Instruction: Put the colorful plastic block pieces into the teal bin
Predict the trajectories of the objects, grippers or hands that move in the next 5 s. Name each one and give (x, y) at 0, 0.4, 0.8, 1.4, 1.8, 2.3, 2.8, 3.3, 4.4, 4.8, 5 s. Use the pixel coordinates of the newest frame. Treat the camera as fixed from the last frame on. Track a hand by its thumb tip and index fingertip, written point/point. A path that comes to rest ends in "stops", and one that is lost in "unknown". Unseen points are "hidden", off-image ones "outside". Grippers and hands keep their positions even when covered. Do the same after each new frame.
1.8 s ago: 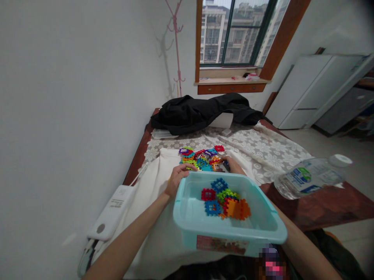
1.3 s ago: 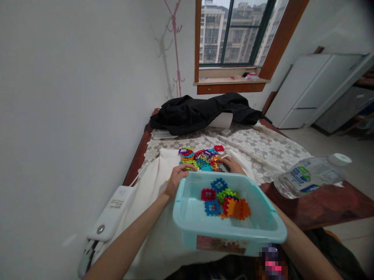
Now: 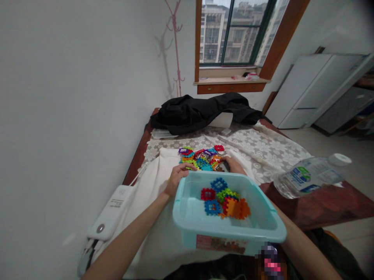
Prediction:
handful of blue, gray and orange blocks: (223, 166) (225, 165) (227, 164) (245, 160) (242, 182) (205, 209) stops
handful of teal, purple, red and orange blocks: hidden hidden hidden hidden hidden hidden (213, 154) (213, 157) (213, 161) stops
right hand: (218, 170)/(218, 160) (218, 169)/(221, 160) (222, 166)/(222, 162) (241, 153)/(242, 153) (265, 183)/(226, 165) (213, 167)/(211, 153) (213, 161)/(214, 148) (211, 161)/(212, 152) (212, 169)/(209, 156) stops

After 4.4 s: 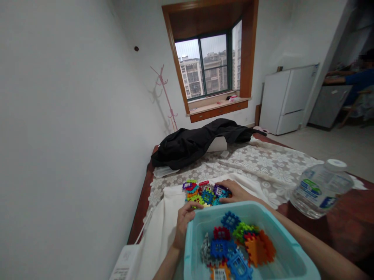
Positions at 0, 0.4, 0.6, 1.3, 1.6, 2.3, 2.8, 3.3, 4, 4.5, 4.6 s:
handful of teal, purple, red and orange blocks: (221, 191) (224, 192) (224, 193) (235, 184) (244, 182) (247, 199) (245, 215) (242, 235) (240, 242) stops
right hand: (222, 201)/(215, 186) (223, 198)/(216, 188) (222, 197)/(215, 189) (230, 173)/(231, 172) (238, 167)/(237, 174) (232, 185)/(226, 186) unknown

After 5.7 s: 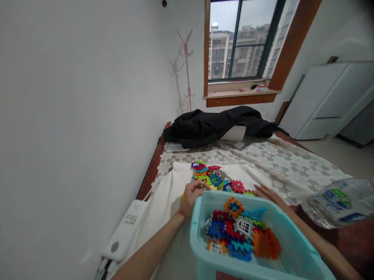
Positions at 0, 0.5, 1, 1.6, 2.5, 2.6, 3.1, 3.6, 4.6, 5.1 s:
handful of yellow, orange and red blocks: hidden hidden hidden (232, 188) (243, 184) (246, 181) (271, 173) (225, 229) stops
right hand: (261, 210)/(252, 192) (228, 196)/(222, 179) (231, 198)/(222, 186) (231, 198)/(225, 183) (237, 189)/(238, 175) (239, 185)/(241, 172) (267, 176)/(258, 159) (257, 179)/(233, 175) (222, 195)/(214, 179) (223, 198)/(213, 185)

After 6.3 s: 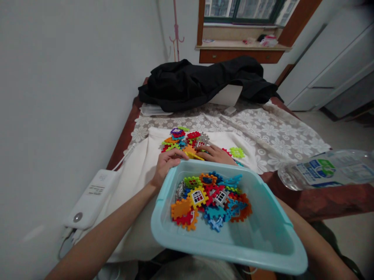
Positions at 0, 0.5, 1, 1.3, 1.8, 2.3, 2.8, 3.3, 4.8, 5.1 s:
handful of orange, yellow, green and blue blocks: hidden hidden hidden hidden (202, 154) (204, 152) (215, 149) (231, 139) (219, 226) (219, 226)
right hand: (200, 165)/(194, 155) (201, 164)/(195, 155) (201, 166)/(192, 157) (201, 165)/(194, 155) (202, 165)/(194, 158) (202, 168)/(194, 160) (212, 151)/(209, 145) (234, 139)/(232, 136) (205, 166)/(201, 145) (205, 166)/(202, 144)

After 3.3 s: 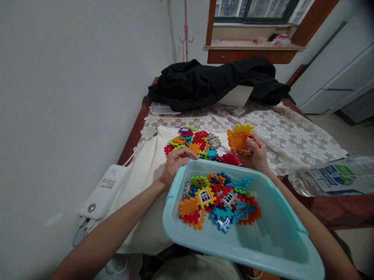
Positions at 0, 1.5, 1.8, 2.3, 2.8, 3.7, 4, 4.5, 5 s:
handful of orange, yellow, green and blue blocks: (240, 140) (227, 227) stops
right hand: (244, 140)/(242, 137) (212, 166)/(209, 145) (212, 166)/(209, 144) (210, 165)/(206, 147) (210, 166)/(205, 149) (210, 166)/(204, 157) (210, 166)/(202, 154) stops

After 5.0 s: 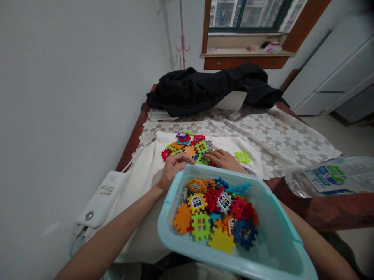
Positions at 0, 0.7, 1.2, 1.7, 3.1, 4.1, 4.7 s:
handful of lime green and red blocks: hidden (211, 158) (210, 157) (214, 159) (230, 158) (257, 154) (262, 160)
right hand: (209, 168)/(202, 156) (209, 167)/(205, 157) (208, 171)/(199, 158) (209, 168)/(205, 157) (227, 161)/(221, 153) (281, 153)/(257, 145) (298, 152)/(261, 149)

